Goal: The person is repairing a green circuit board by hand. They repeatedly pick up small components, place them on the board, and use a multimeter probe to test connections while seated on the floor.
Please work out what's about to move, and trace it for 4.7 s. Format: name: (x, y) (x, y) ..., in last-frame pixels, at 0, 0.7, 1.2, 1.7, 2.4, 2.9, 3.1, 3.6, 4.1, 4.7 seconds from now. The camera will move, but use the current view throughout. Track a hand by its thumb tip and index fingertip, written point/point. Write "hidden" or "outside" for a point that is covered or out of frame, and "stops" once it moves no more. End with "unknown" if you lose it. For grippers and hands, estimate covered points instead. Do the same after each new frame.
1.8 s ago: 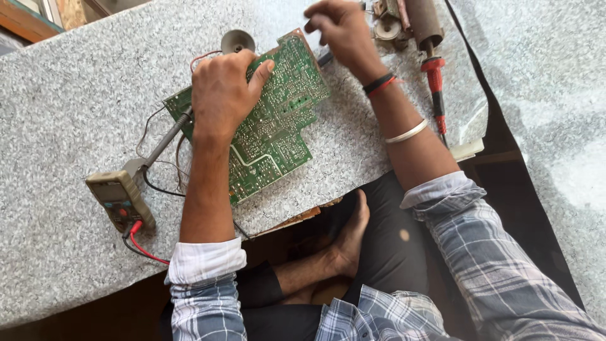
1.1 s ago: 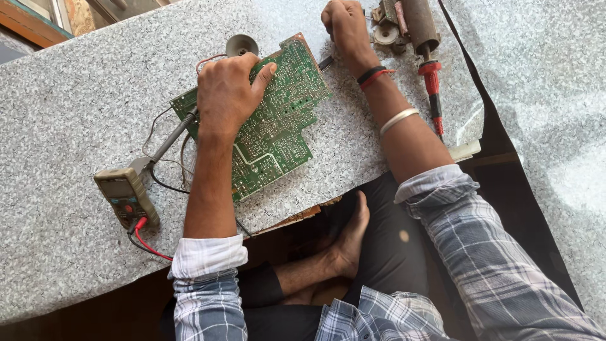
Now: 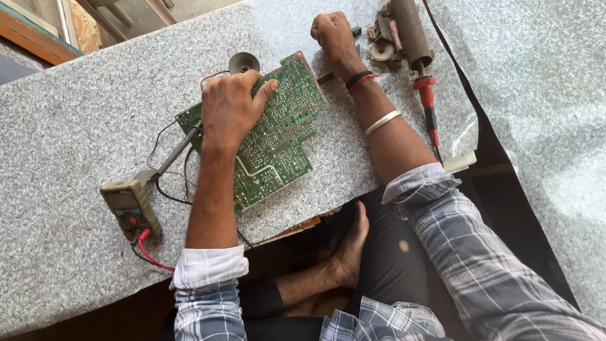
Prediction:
green circuit board: (262, 133) (262, 111) (249, 119) (255, 112) (257, 110) stops
left hand: (277, 87)/(257, 88) (275, 69)/(255, 77) (261, 75)/(239, 85) (267, 71)/(248, 79) (270, 68)/(252, 73) (271, 70)/(254, 73) stops
right hand: (309, 9)/(318, 33) (287, 10)/(295, 30) (275, 26)/(278, 44) (285, 22)/(289, 40) (287, 18)/(292, 36) (289, 19)/(293, 38) stops

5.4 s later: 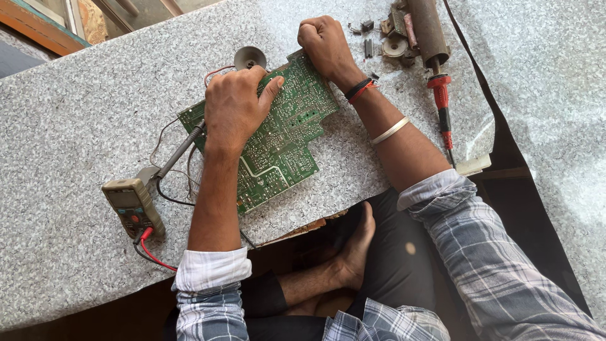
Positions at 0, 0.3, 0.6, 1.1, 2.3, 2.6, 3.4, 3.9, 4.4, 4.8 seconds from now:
green circuit board: (265, 131) (265, 130) (265, 130) (265, 130) (265, 133) (265, 133) (262, 132) (266, 136) (269, 136) (279, 127)
left hand: (283, 81)/(260, 88) (283, 81)/(261, 86) (282, 81)/(261, 86) (284, 81)/(262, 85) (283, 87)/(260, 90) (282, 87)/(261, 88) (280, 84)/(258, 87) (286, 84)/(267, 87) (293, 85)/(274, 82) (303, 83)/(281, 83)
right hand: (303, 24)/(309, 47) (303, 24)/(308, 46) (303, 24)/(308, 46) (303, 23)/(308, 46) (301, 29)/(308, 50) (299, 29)/(306, 49) (299, 26)/(303, 48) (313, 35)/(308, 32) (311, 48)/(306, 44) (323, 46)/(315, 43)

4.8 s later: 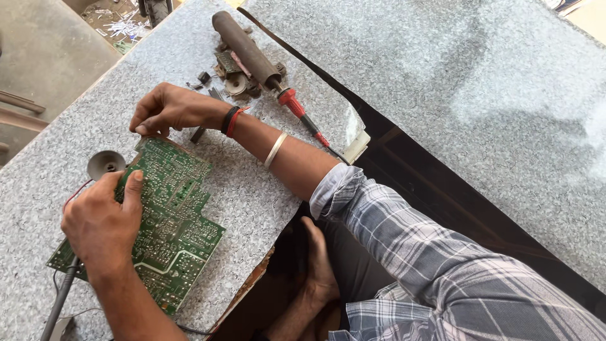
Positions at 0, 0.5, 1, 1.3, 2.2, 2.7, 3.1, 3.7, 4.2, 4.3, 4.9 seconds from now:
green circuit board: (142, 223) (144, 219) (131, 240) (129, 236) (124, 236) (123, 235) (121, 236) (126, 228) stops
left hand: (140, 171)/(121, 181) (142, 168)/(124, 176) (118, 182)/(104, 191) (111, 184)/(97, 195) (109, 186)/(95, 198) (108, 188)/(94, 198) (108, 190)/(93, 203) (111, 181)/(98, 194) stops
right hand: (131, 133)/(125, 132) (125, 139)/(118, 136) (117, 150)/(115, 146) (108, 148)/(107, 146) (92, 164)/(90, 161) (104, 147)/(98, 143) (108, 146)/(109, 141) (111, 146)/(111, 141) (111, 151)/(109, 148) (113, 147)/(111, 144) (100, 161)/(104, 157)

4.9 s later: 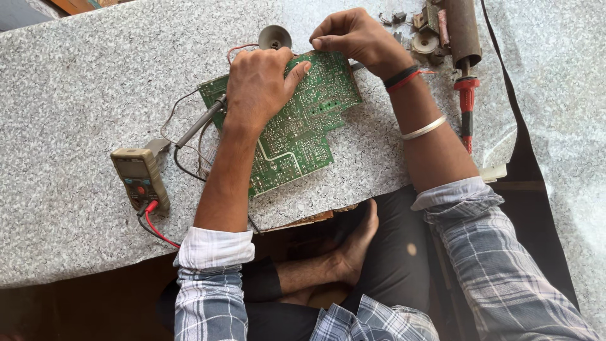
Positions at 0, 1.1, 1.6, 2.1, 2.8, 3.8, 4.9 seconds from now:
right hand: (315, 45)/(315, 43) (318, 49)/(313, 43) (322, 46)/(315, 39) (322, 45)/(313, 37) (320, 47)/(308, 28) (320, 44)/(309, 30) (324, 34)/(303, 27)

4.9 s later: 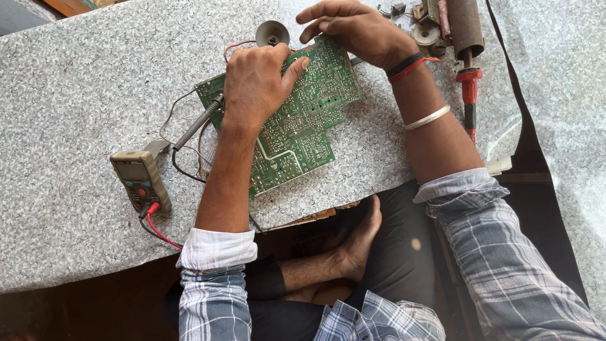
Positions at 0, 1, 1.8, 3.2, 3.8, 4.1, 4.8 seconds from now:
right hand: (322, 27)/(301, 21) (320, 35)/(302, 20) (315, 39)/(302, 17) (315, 34)/(300, 23) (311, 41)/(296, 21) stops

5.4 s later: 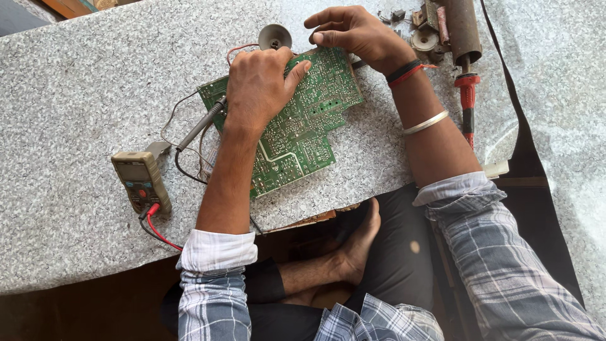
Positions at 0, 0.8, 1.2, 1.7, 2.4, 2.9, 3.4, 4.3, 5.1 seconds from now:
right hand: (314, 44)/(305, 25) (312, 36)/(305, 39) (310, 30)/(304, 34) (310, 33)/(305, 33) (321, 17)/(316, 22) unknown

